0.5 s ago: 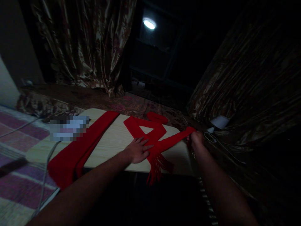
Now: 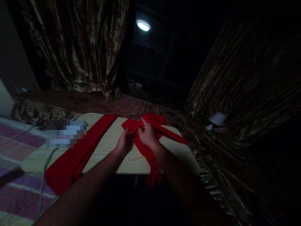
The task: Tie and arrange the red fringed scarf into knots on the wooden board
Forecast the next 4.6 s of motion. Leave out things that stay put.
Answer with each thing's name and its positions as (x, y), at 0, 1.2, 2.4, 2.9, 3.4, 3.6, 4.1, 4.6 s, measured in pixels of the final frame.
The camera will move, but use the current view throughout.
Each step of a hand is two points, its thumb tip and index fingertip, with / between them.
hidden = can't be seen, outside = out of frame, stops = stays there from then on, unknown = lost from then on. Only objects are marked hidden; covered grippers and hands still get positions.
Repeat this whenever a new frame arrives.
left hand: (131, 129)/(135, 127) (132, 138)/(130, 127) unknown

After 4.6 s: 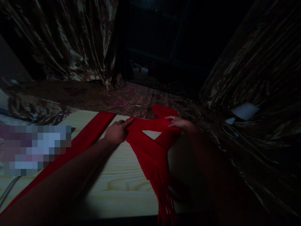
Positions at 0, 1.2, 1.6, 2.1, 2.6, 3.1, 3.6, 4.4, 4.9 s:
red fringed scarf: (151, 146) (157, 150) (156, 152) (153, 153) (150, 157) (151, 156) (149, 153) (148, 152) (147, 151)
left hand: (127, 129)/(131, 119) (152, 156)/(153, 141) (149, 160)/(149, 144) (145, 162)/(148, 147) (140, 165)/(145, 152) (139, 159)/(141, 147) (136, 153)/(134, 143) (127, 140)/(128, 133) (128, 139)/(126, 135)
right hand: (168, 127)/(165, 121) (169, 142)/(168, 142) (175, 147)/(172, 145) (167, 148)/(166, 142) (170, 149)/(169, 150) (180, 147)/(177, 141) (180, 140)/(174, 134) (182, 130)/(178, 125) (194, 146)/(191, 139)

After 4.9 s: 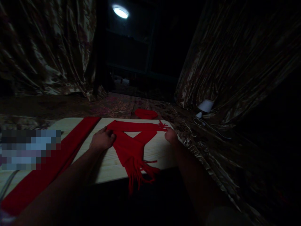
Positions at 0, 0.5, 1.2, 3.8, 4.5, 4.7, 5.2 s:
left hand: (114, 134)/(112, 133) (114, 134)/(112, 134) (114, 134)/(111, 135) (115, 134)/(111, 134) (115, 134)/(112, 134) (115, 134)/(112, 134) (121, 140)/(124, 134)
right hand: (168, 134)/(166, 130) (148, 127)/(148, 123) unknown

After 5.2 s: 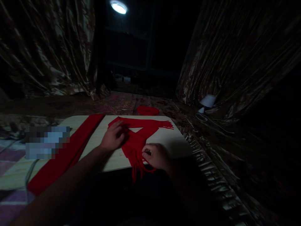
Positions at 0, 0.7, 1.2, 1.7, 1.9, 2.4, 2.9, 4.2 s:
red fringed scarf: (136, 138) (139, 137) (142, 131) (138, 135) (140, 135) (137, 138) (134, 137) (133, 137)
left hand: (124, 134)/(126, 128) (136, 149)/(139, 137) (143, 142)/(147, 143) (137, 148)/(145, 145) (133, 147)/(143, 143) (129, 143)/(129, 145) (116, 131)/(111, 123) (117, 123)/(116, 117)
right hand: (144, 153)/(141, 153) (141, 156)/(142, 152) (142, 153)/(137, 154) (135, 173)/(135, 175) (142, 162)/(143, 164) (142, 151)/(141, 145) (131, 160)/(132, 149) (131, 163)/(130, 146)

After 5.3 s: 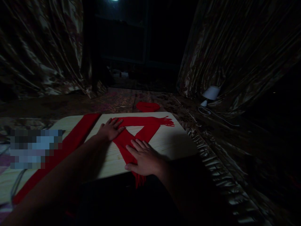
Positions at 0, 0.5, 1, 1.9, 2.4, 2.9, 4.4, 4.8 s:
red fringed scarf: (134, 138) (134, 141) (134, 140) (135, 140) (135, 140) (136, 140) (143, 135) (139, 137)
right hand: (125, 169)/(126, 145) (138, 140)/(138, 135) (154, 123)/(157, 118) (169, 123)/(170, 125) (169, 124)/(170, 126) (161, 127)/(161, 130) (172, 120)/(174, 120) (147, 136)/(141, 130)

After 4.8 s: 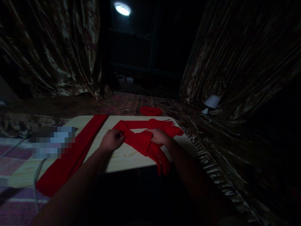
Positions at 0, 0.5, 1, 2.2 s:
red fringed scarf: (143, 138) (150, 131) (154, 130) (146, 131)
left hand: (124, 137)/(122, 137) (123, 137)/(121, 137) (126, 135)/(122, 136) (128, 142)/(124, 138)
right hand: (151, 138)/(146, 132) (164, 120)/(162, 118) (186, 111)/(184, 110) (155, 138)/(156, 133)

